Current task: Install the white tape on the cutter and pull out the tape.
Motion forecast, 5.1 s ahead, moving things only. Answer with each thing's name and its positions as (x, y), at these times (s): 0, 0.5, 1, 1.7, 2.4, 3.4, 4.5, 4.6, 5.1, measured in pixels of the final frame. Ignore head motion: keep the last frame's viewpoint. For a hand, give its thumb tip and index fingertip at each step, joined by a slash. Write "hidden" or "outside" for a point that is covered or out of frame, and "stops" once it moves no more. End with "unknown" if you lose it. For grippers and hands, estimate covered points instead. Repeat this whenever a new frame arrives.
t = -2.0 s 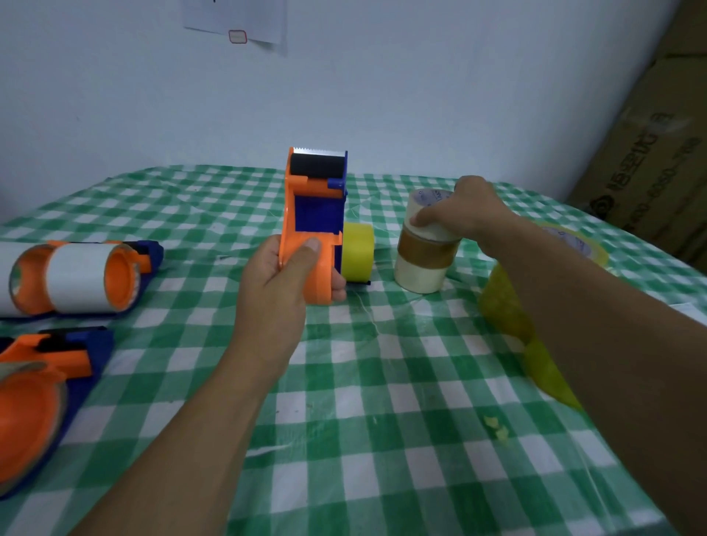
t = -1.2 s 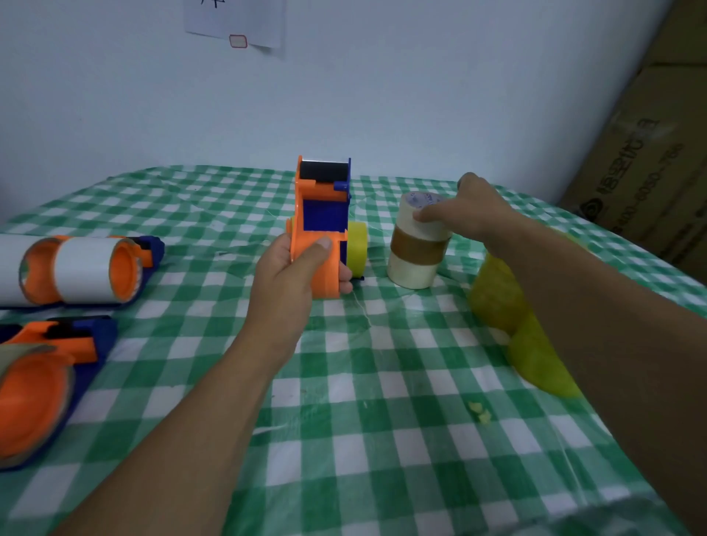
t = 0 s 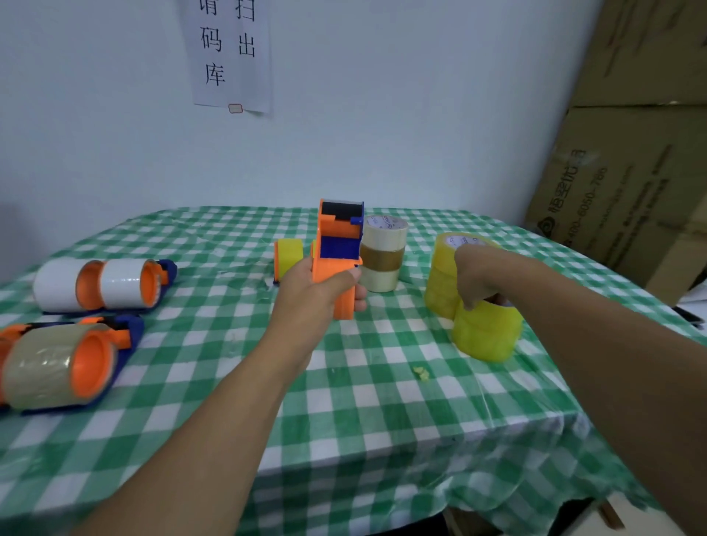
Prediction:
orange and blue tape dispenser: (338, 254) (320, 247) (299, 227) (283, 224) (296, 235) (297, 231) (298, 234) stops
yellow tape roll: (489, 313) (426, 272) (327, 258) (309, 257) (312, 270) (301, 262) (301, 269) stops
left hand: (355, 272)/(352, 264) (332, 261)/(332, 256) (302, 230)/(310, 244) (299, 245)/(297, 236) (315, 258)/(308, 243) (321, 259)/(311, 246) (279, 236)/(316, 255) stops
right hand: (462, 310)/(471, 286) (403, 239)/(411, 232) (322, 218)/(332, 223) (311, 225)/(299, 242) (312, 226)/(304, 266) (320, 230)/(298, 274) (302, 252)/(299, 270) (306, 241)/(304, 282) (301, 256)/(302, 266)

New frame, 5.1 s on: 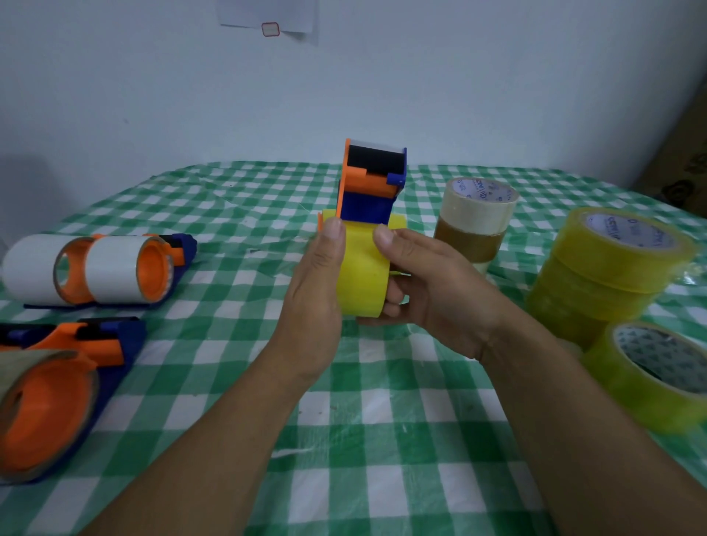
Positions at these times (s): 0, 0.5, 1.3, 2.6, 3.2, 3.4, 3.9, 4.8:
orange and blue tape dispenser: (367, 216) (363, 213) (367, 221) (368, 230) (384, 240) (382, 239) (380, 234) (351, 241)
yellow tape roll: (362, 269) (364, 271) (370, 282) (364, 280) (383, 287) (376, 287) (372, 283) (345, 290)
left hand: (335, 224)/(386, 250) (333, 228)/(393, 240) (355, 235)/(392, 260) (378, 260)/(381, 252) (395, 306)/(400, 262) (391, 286)/(398, 261) (385, 279)/(389, 256) (341, 230)/(371, 259)
right hand: (363, 250)/(361, 260) (361, 292)/(357, 231) (379, 238)/(378, 251) (379, 163)/(385, 179) (410, 143)/(410, 158) (415, 147)/(414, 159) (415, 141)/(413, 159) (355, 163)/(367, 182)

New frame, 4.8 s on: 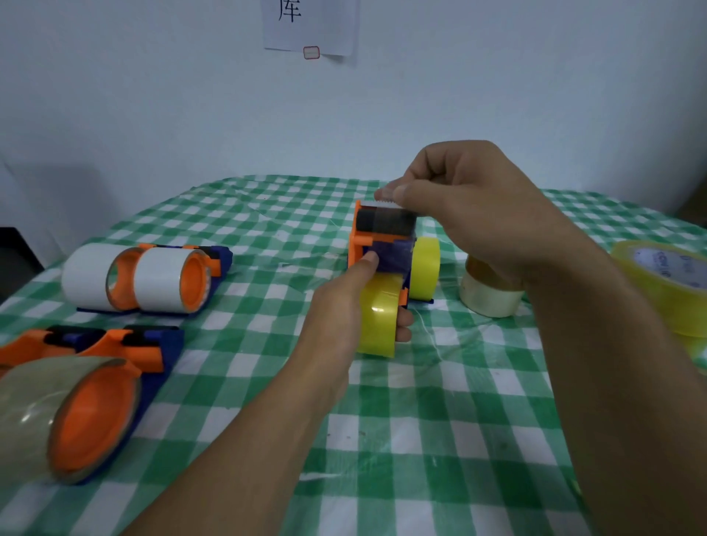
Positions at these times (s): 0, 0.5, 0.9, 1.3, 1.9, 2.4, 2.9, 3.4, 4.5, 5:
orange and blue tape dispenser: (387, 265) (385, 264) (391, 261) (389, 264) (390, 266) (402, 272) (412, 275) (413, 279) (421, 278) (420, 281)
yellow tape roll: (379, 314) (377, 315) (383, 315) (385, 320) (385, 318) (393, 316) (400, 320) (400, 325) (411, 325) (411, 328)
left hand: (378, 254)/(405, 284) (369, 251)/(397, 284) (392, 256)/(407, 282) (400, 257)/(404, 292) (412, 274)/(411, 288) (422, 303)/(424, 301) (425, 308)/(426, 304) (432, 316)/(426, 311) (412, 312)/(417, 304) (405, 330)/(403, 277)
right hand: (398, 192)/(409, 210) (393, 191)/(409, 207) (398, 180)/(403, 200) (393, 182)/(398, 202) (403, 182)/(408, 200) (430, 171)/(433, 190) (446, 174)/(442, 195) (445, 174)/(448, 201) (459, 168)/(459, 191) (452, 161)/(452, 182)

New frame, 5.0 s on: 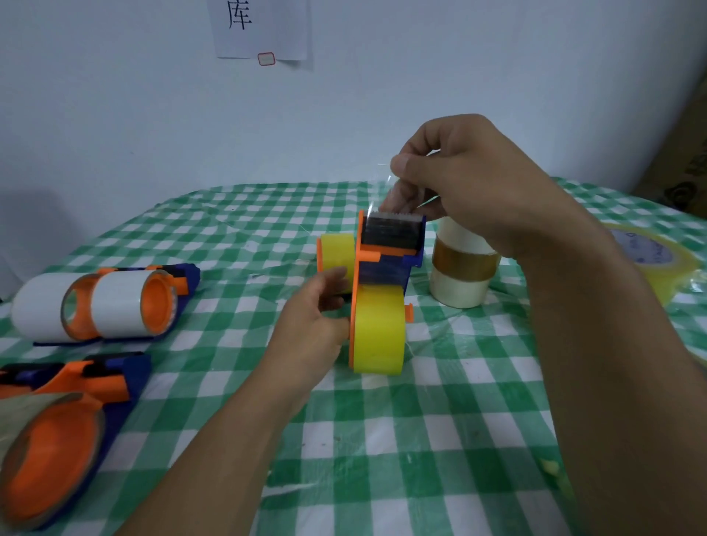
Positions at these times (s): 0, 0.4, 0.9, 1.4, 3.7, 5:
orange and blue tape dispenser: (383, 281) (377, 300) (374, 303) (373, 309) (367, 303) (340, 274)
yellow tape roll: (379, 328) (374, 357) (368, 358) (368, 362) (359, 360) (339, 332)
left hand: (373, 331)/(367, 278) (372, 322)/(388, 306) (378, 319)/(397, 304) (377, 321)/(393, 306) (379, 316)/(386, 314) (363, 298)/(369, 294)
right hand: (398, 162)/(400, 182) (386, 174)/(387, 190) (391, 180)/(374, 188) (368, 191)/(369, 198) (362, 214)/(376, 220) (357, 216)/(352, 208)

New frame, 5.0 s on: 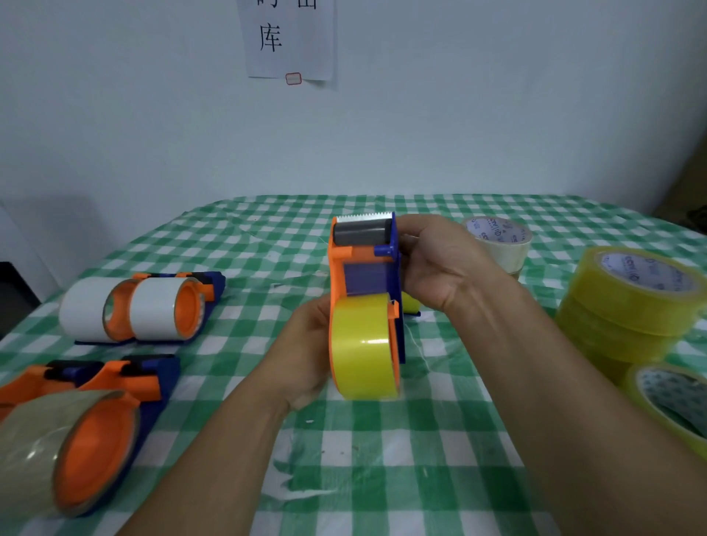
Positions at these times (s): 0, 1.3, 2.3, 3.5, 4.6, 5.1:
orange and blue tape dispenser: (366, 291) (320, 283) stops
yellow tape roll: (363, 346) (312, 271) (316, 274) (306, 278) stops
scrap of clear tape: hidden (434, 202) (426, 206) (408, 232) (416, 323) (398, 321)
left hand: (386, 314)/(393, 312) (288, 287)/(287, 280) (294, 280)/(302, 273) (269, 269)/(275, 274) (405, 316)/(409, 315) (385, 321)/(392, 315)
right hand: (380, 234)/(375, 226) (412, 186)/(413, 187) (405, 190)/(406, 190) (385, 198)/(387, 199) (419, 298)/(415, 306) (411, 321)/(408, 319)

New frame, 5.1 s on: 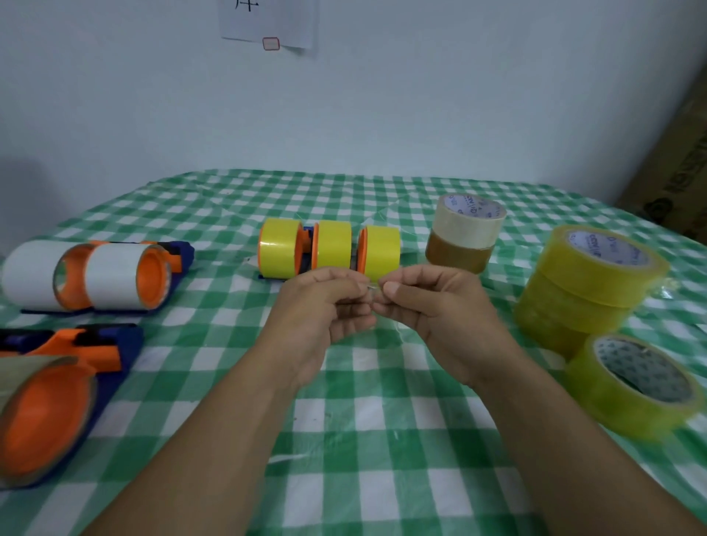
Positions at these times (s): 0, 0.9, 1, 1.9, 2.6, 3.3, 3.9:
scrap of clear tape: (373, 291) (370, 296) (369, 298) (379, 313) (374, 296) (398, 287) (432, 291)
left hand: (361, 290)/(368, 285) (362, 300)/(369, 297) (361, 301)/(368, 297) (372, 302)/(380, 300) (367, 302)/(377, 299) (394, 288)/(407, 293) (446, 305)/(455, 305)
right hand: (387, 291)/(383, 288) (372, 307)/(371, 301) (372, 305)/(371, 305) (379, 300)/(386, 307) (376, 309)/(379, 301) (405, 289)/(407, 299) (439, 294)/(433, 292)

